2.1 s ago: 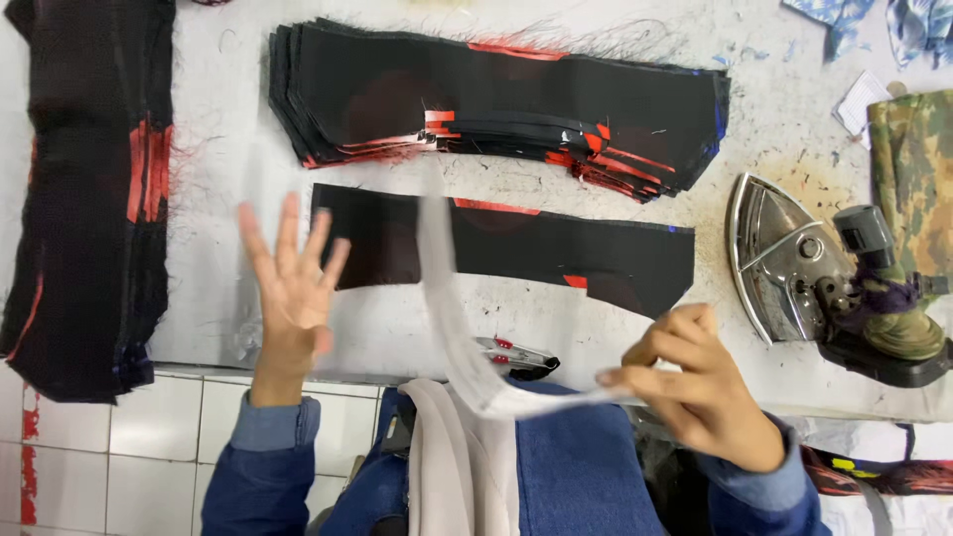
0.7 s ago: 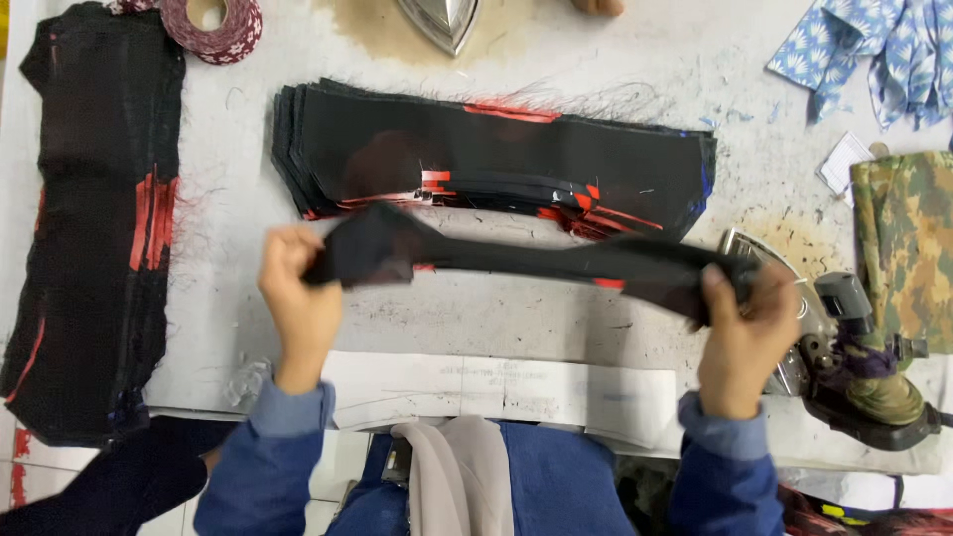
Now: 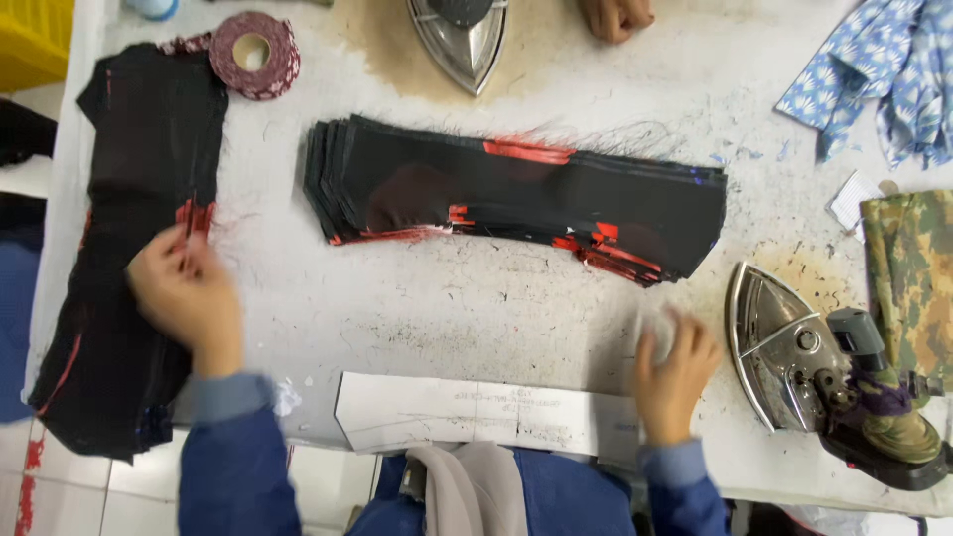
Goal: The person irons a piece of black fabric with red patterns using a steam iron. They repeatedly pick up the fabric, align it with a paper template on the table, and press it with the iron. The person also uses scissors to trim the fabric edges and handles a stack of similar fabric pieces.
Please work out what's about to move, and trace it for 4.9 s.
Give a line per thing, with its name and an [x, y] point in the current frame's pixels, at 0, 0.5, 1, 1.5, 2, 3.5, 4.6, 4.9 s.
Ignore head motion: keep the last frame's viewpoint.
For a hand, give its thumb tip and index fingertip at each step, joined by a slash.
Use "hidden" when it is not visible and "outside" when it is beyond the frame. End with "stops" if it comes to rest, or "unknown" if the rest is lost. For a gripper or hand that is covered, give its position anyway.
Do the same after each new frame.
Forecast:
black fabric piece with red patterns: [134, 238] [134, 257] [145, 244] [125, 267] [401, 482] [554, 380] [511, 421] [513, 423]
small white sticker label: hidden hidden hidden hidden outside [546, 420] [533, 470] [536, 470]
left hand: [196, 250]/[186, 234] [132, 318]/[139, 316] [108, 315]/[116, 350] [160, 303]/[158, 307] [384, 434]/[393, 447] [538, 434]/[543, 443] [520, 479]/[511, 493] [513, 481]/[529, 482]
right hand: [651, 331]/[670, 311] [629, 369]/[640, 351] [560, 382]/[578, 353] [558, 429]/[570, 408] [536, 470]/[572, 379] [561, 438]/[556, 417] [541, 492]/[535, 466] [541, 486]/[539, 479]

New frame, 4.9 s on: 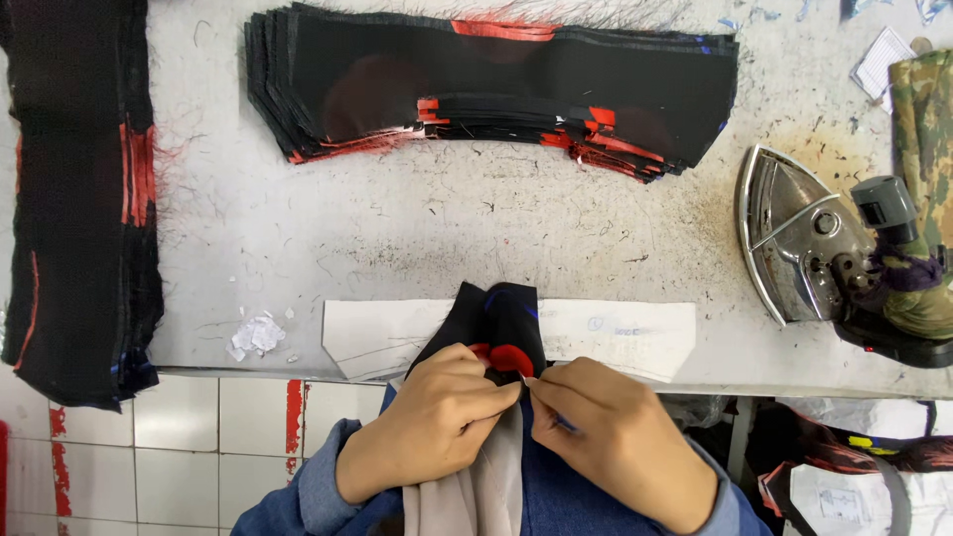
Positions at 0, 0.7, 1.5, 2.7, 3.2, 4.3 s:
black fabric piece with red patterns: [497, 333] [498, 332] [494, 285] [509, 295] [570, 347] [515, 276]
left hand: [502, 395]/[519, 394] [522, 388]/[532, 382] [486, 345]/[473, 299] [494, 283]/[483, 250] [448, 348]/[453, 336] [350, 245]/[347, 238]
right hand: [531, 396]/[528, 389] [540, 365]/[535, 370] [538, 383]/[553, 282] [563, 268]/[558, 245] [707, 383]/[758, 395] [696, 260]/[685, 267]

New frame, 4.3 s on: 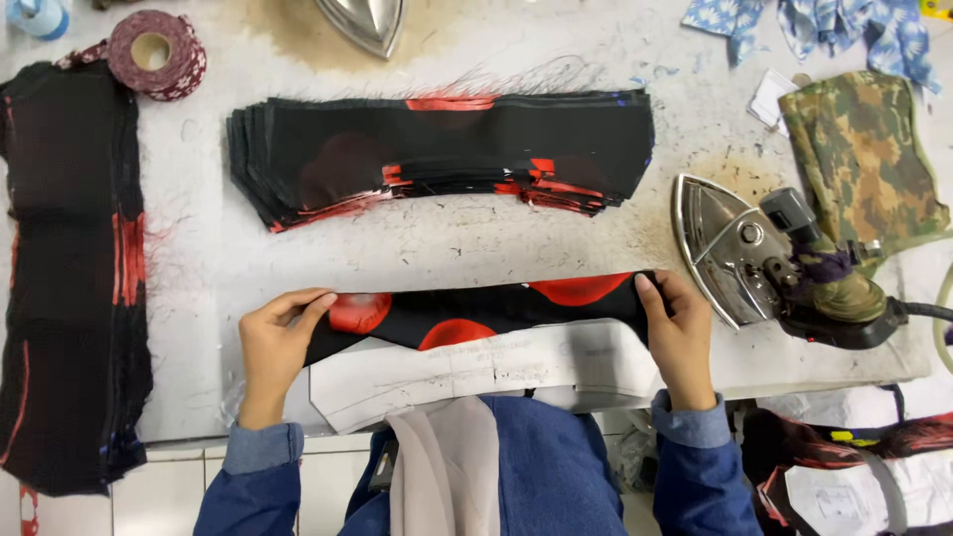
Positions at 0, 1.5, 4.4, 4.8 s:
black fabric piece with red patterns: [484, 310] [518, 328] [468, 280] [466, 280]
left hand: [329, 299]/[326, 293] [303, 317]/[320, 321] [284, 308]/[280, 298] [329, 295]/[301, 306]
right hand: [642, 277]/[634, 284] [835, 332]/[814, 332] unknown

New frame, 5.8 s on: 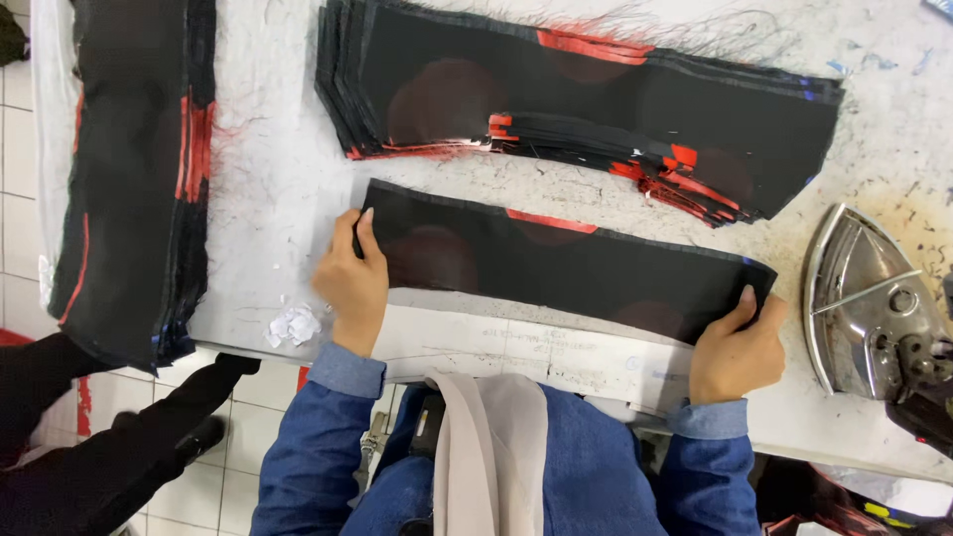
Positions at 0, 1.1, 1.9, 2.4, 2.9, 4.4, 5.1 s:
white paper collar template: [536, 351] [536, 351] [554, 360] [584, 299] [561, 254] [554, 266] [559, 264]
black fabric piece with red patterns: [554, 264] [558, 236] stops
left hand: [366, 217]/[360, 216] [314, 252]/[310, 258] [400, 311]/[379, 292] [381, 277]/[356, 295] [385, 235]/[370, 242] [397, 229]/[375, 249] [398, 229]/[365, 236]
right hand: [753, 292]/[760, 304] [777, 367]/[789, 374] [700, 385]/[744, 415] [770, 359]/[790, 339] [731, 308]/[749, 304] [729, 316]/[743, 322] [721, 296]/[776, 298]

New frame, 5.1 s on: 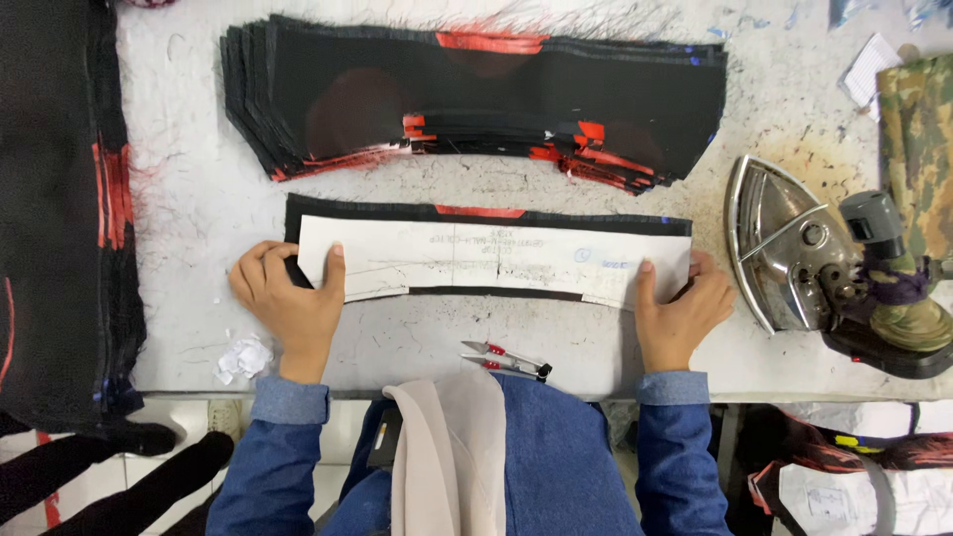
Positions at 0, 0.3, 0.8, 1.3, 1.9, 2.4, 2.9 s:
left hand: [334, 245]/[300, 256] [343, 257]/[335, 254] [382, 272]/[341, 249] [376, 271]/[335, 249] [362, 279]/[327, 252] [350, 318]/[356, 285] [354, 315]/[358, 282]
right hand: [649, 262]/[696, 255] [649, 287]/[669, 274] [649, 321]/[652, 299] [645, 321]/[647, 298] [633, 322]/[638, 299] [588, 328]/[584, 301] [591, 330]/[588, 305]

